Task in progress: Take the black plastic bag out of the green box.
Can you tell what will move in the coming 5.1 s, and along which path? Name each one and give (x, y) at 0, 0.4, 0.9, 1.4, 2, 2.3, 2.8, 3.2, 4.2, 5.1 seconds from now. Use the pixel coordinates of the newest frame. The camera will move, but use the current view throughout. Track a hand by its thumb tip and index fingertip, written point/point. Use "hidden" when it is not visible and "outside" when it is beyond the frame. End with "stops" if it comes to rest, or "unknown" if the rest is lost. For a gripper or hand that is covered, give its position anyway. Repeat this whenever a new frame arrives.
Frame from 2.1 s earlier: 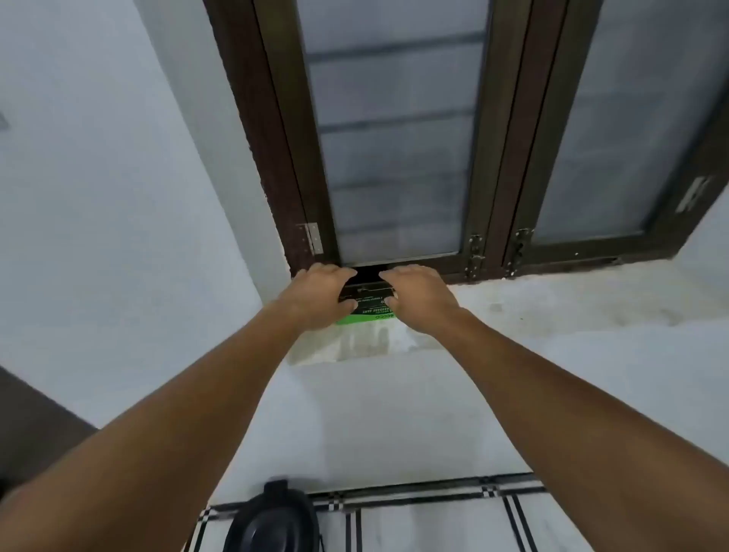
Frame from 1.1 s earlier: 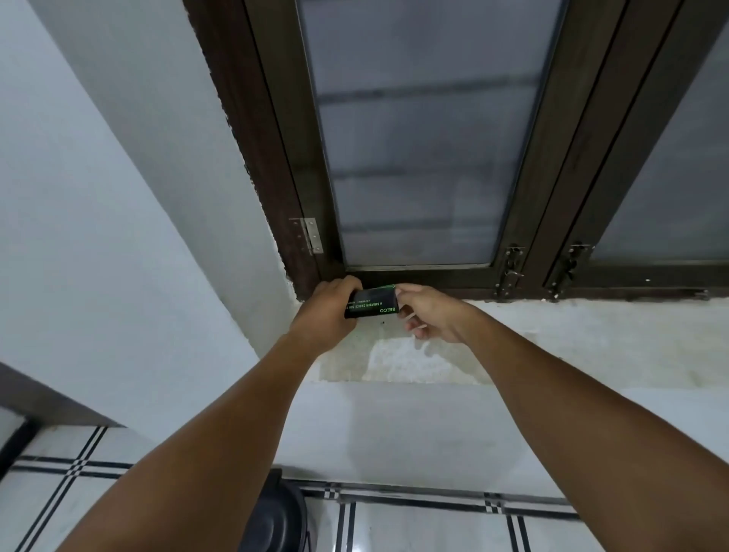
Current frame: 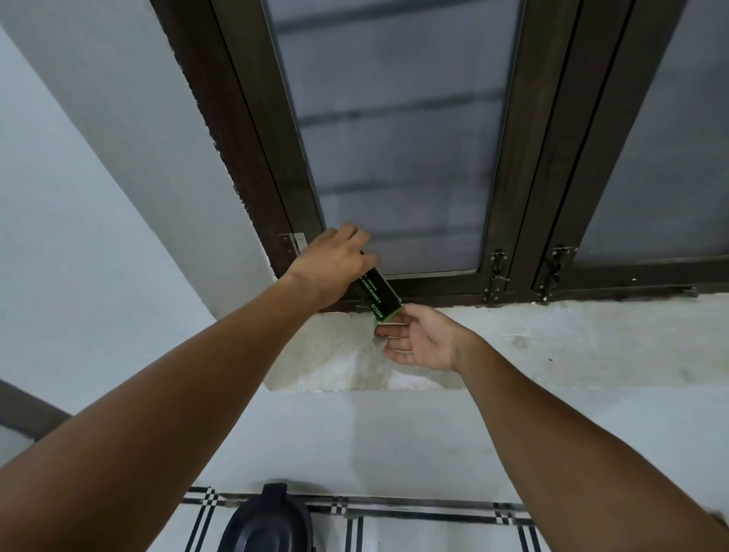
green and black box: (374, 290) (374, 289) (365, 297) (353, 326) (354, 337) (342, 346) stops
roll of black plastic bags: hidden hidden hidden (422, 290) (382, 293) (369, 290) (375, 286) (373, 287) (358, 286) (351, 293)
left hand: (348, 271)/(372, 257) (344, 277)/(371, 258) (342, 302)/(354, 275) (335, 339)/(347, 300) (356, 347)/(354, 318) (360, 303)/(358, 303) (381, 299)/(375, 290) (371, 285)/(370, 287) (364, 274)/(363, 280) (344, 277)/(356, 290)
right hand: (393, 311)/(377, 322) (392, 318)/(377, 318) (401, 314)/(395, 319) (448, 308)/(444, 305) (403, 312)/(399, 300) (391, 315)/(390, 304) (375, 272)/(370, 286) (391, 289)/(388, 274) (398, 281)/(401, 277) (394, 285)/(392, 271)

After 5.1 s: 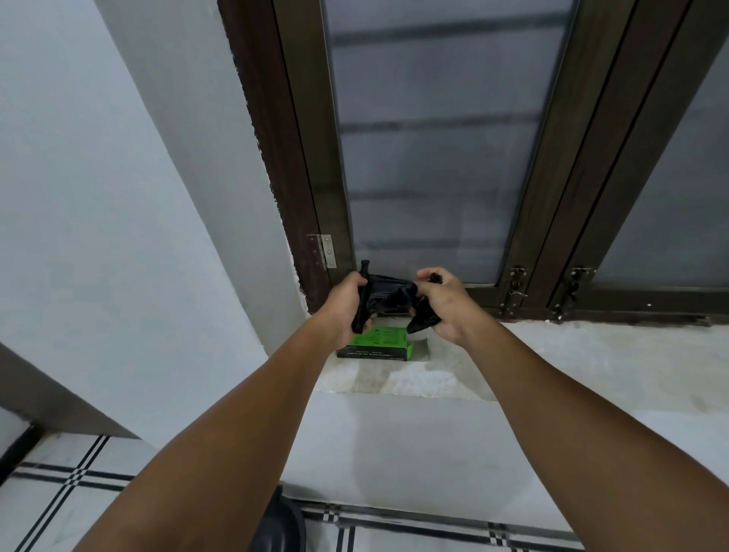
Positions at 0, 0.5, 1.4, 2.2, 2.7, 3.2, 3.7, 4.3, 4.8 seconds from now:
green and black box: (376, 344) (376, 344) (376, 344) (376, 344) (376, 344) (376, 344) (361, 327) stops
roll of black plastic bags: (374, 297) (371, 300) (379, 296) (369, 304) (391, 322) (402, 341) (421, 341) (442, 336) (415, 324)
left hand: (368, 281)/(378, 294) (362, 278)/(376, 286) (379, 289)/(384, 290) (361, 294)/(374, 292) (387, 311)/(384, 313) (403, 326)/(388, 322) (405, 342)/(403, 327) (432, 316)/(434, 330) (415, 310)/(424, 309)
right hand: (416, 292)/(415, 279) (398, 299)/(406, 303) (443, 281)/(430, 280) (426, 303)/(439, 295) (425, 307)/(411, 298) (433, 312)/(424, 315) (446, 324)/(435, 312) (474, 308)/(468, 304) (467, 288)/(456, 289)

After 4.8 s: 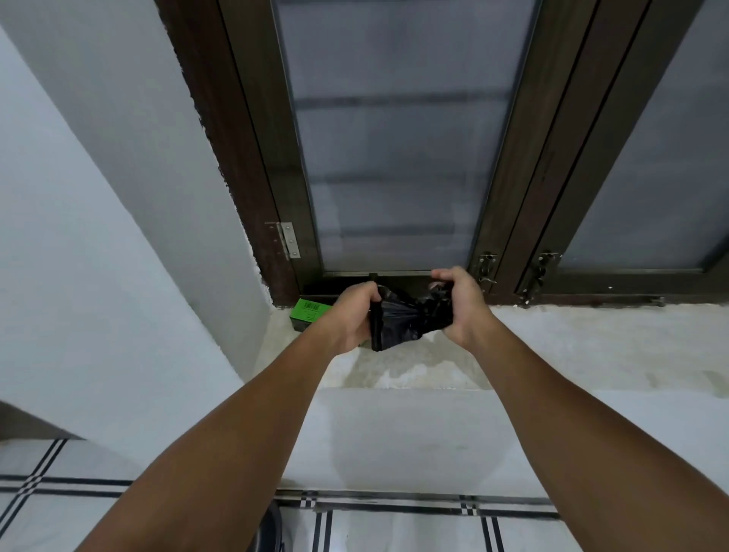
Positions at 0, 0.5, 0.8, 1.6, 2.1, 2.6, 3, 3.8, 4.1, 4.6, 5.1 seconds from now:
roll of black plastic bags: (384, 315) (352, 308) (344, 304) (346, 297) (351, 296) (351, 296) (349, 289) (348, 286) (348, 290) (332, 286) (352, 303)
black plastic bag: hidden hidden hidden hidden hidden hidden (384, 298) (391, 327) (388, 320) (397, 317) (423, 339)
left hand: (383, 301)/(393, 300) (357, 311)/(371, 285) (333, 302)/(357, 282) (378, 288)/(371, 278) (372, 269)/(375, 273) (368, 269)/(368, 274) (338, 264)/(343, 266) (368, 265)/(361, 267) (362, 261)/(356, 275) (341, 269)/(339, 271) (346, 286)/(356, 288)
right hand: (436, 276)/(425, 278) (380, 311)/(391, 306) (395, 300)/(406, 301) (389, 283)/(390, 284) (384, 269)/(385, 283) (380, 267)/(381, 279) (388, 250)/(378, 262) (366, 271)/(354, 289) (386, 265)/(397, 293) (402, 266)/(416, 283) (406, 313)/(407, 309)

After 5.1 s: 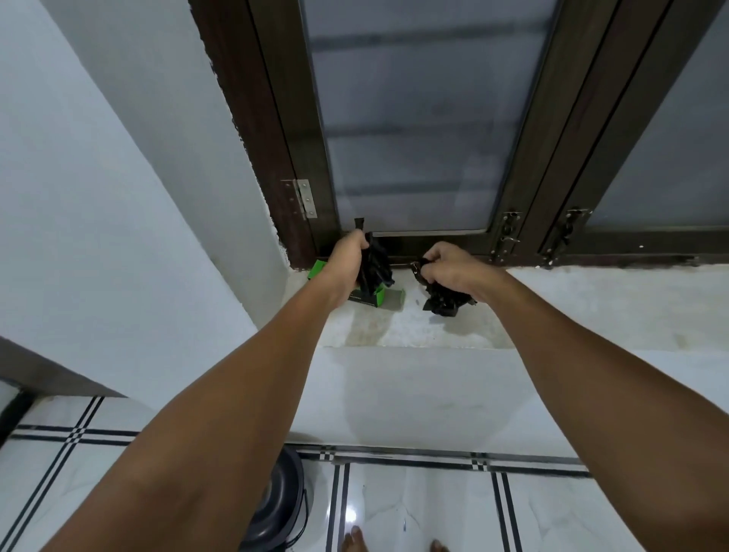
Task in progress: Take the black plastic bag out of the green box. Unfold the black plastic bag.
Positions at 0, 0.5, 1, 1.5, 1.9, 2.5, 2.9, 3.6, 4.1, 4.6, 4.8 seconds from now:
green and black box: (353, 287) (353, 287) (353, 287) (345, 285) (346, 271) (364, 268) (370, 267) (359, 260) (363, 255) (363, 258) (361, 268)
roll of black plastic bags: (371, 263) (381, 259) (380, 247) (400, 262) (399, 270) (404, 266) hidden hidden hidden hidden hidden
black plastic bag: (444, 296) (408, 343) stops
left hand: (365, 245)/(374, 248) (385, 254)/(385, 245) (370, 241)/(363, 244) (340, 300)/(334, 271) (340, 287)/(341, 255) (354, 283)/(359, 247) (361, 281)/(367, 244) (353, 275)/(350, 240) (356, 272)/(351, 236) (359, 275)/(347, 242) (359, 278)/(348, 251)
right hand: (425, 273)/(426, 269) (419, 239)/(422, 240) (396, 256)/(396, 246) (429, 269)/(415, 264) (425, 272)/(407, 268) (417, 274)/(404, 263) (410, 270)/(401, 265) (414, 257)/(414, 231) (398, 248)/(398, 243) (408, 253)/(399, 243) (416, 259)/(405, 248)

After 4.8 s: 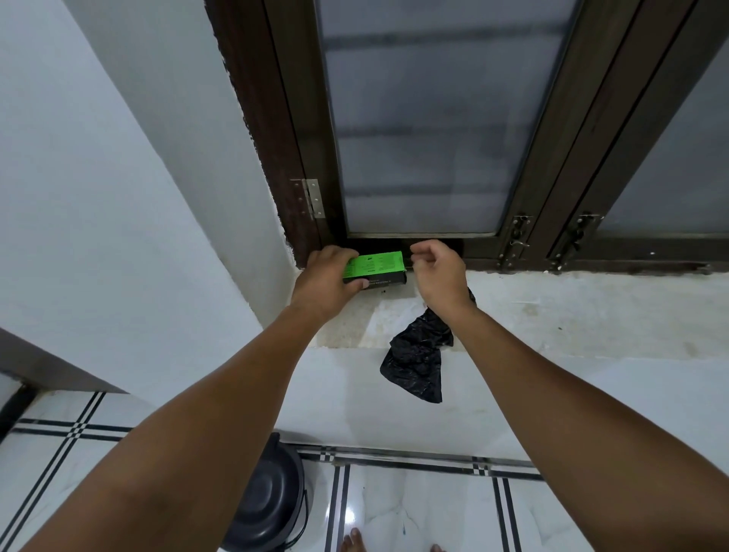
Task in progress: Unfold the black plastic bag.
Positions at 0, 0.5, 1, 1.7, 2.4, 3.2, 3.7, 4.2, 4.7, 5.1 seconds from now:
green and black box: (368, 270) (370, 282) stops
black plastic bag: (418, 348) (418, 348) (418, 348) (431, 325) (315, 516) outside outside outside hidden hidden
left hand: (365, 280)/(355, 252) (363, 291)/(357, 262) (420, 337)/(400, 320) (410, 303)/(411, 296) (334, 386)/(340, 383) outside outside outside outside outside
right hand: (424, 261)/(413, 251) (423, 274)/(412, 266) (424, 277)/(411, 269) (430, 283)/(434, 268) (377, 393)/(375, 407) outside outside outside outside outside

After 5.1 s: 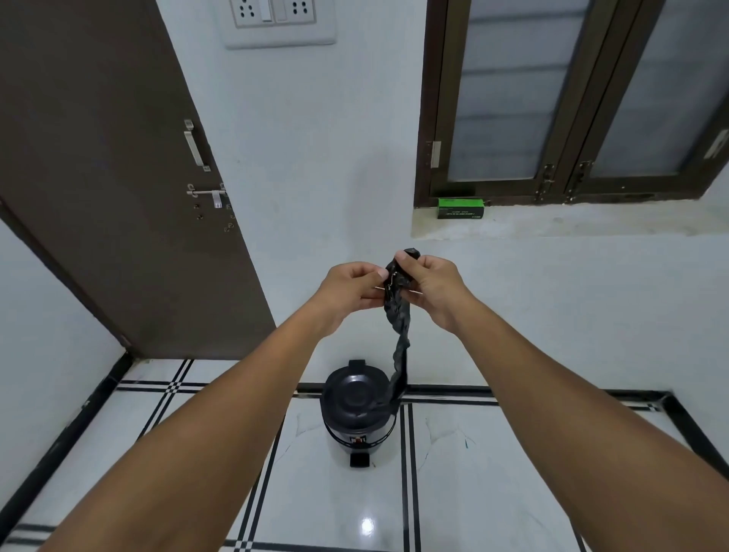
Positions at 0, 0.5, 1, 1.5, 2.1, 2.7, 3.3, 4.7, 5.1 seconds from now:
black plastic bag: (399, 319) (384, 337) (389, 336) (378, 331) (376, 310) (370, 292) (366, 302) (397, 341) (367, 327)
left hand: (385, 273)/(387, 278) (374, 272)/(377, 280) (383, 278)/(383, 282) (378, 283)/(372, 269) (371, 269)/(375, 274) (351, 230)/(362, 241) (354, 286)/(356, 283) (361, 276)/(369, 283) (359, 282)/(359, 285)
right hand: (395, 253)/(404, 269) (392, 262)/(400, 261) (398, 262)/(395, 261) (377, 286)/(377, 282) (378, 285)/(399, 282) (382, 286)/(376, 291) (365, 269)/(375, 275) (377, 270)/(392, 270) (375, 279)/(387, 289)

